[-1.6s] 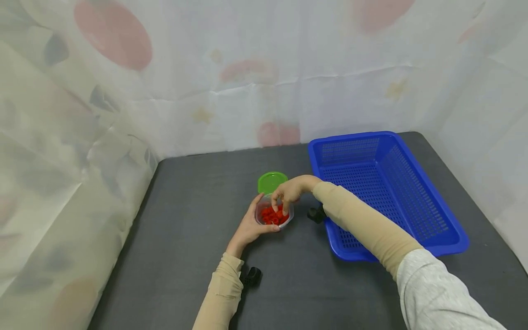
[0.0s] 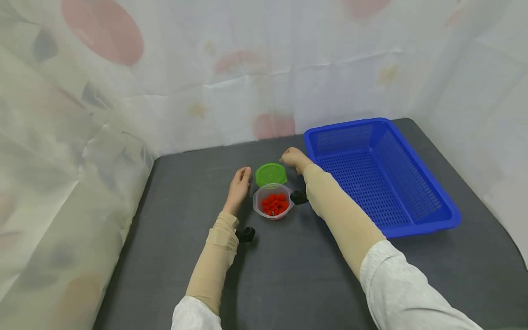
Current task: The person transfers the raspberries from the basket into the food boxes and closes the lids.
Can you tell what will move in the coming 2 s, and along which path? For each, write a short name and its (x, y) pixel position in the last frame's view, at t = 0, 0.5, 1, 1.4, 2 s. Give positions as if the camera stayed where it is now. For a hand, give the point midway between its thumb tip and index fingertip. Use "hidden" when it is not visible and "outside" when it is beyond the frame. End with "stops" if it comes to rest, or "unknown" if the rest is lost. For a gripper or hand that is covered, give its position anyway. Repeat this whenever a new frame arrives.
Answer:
green plastic lid: (271, 175) (271, 175) (271, 173) (270, 168) (260, 158)
left hand: (242, 167) (240, 167) (236, 166) (234, 162) (224, 162)
right hand: (275, 161) (276, 165) (279, 162) (276, 157) (265, 147)

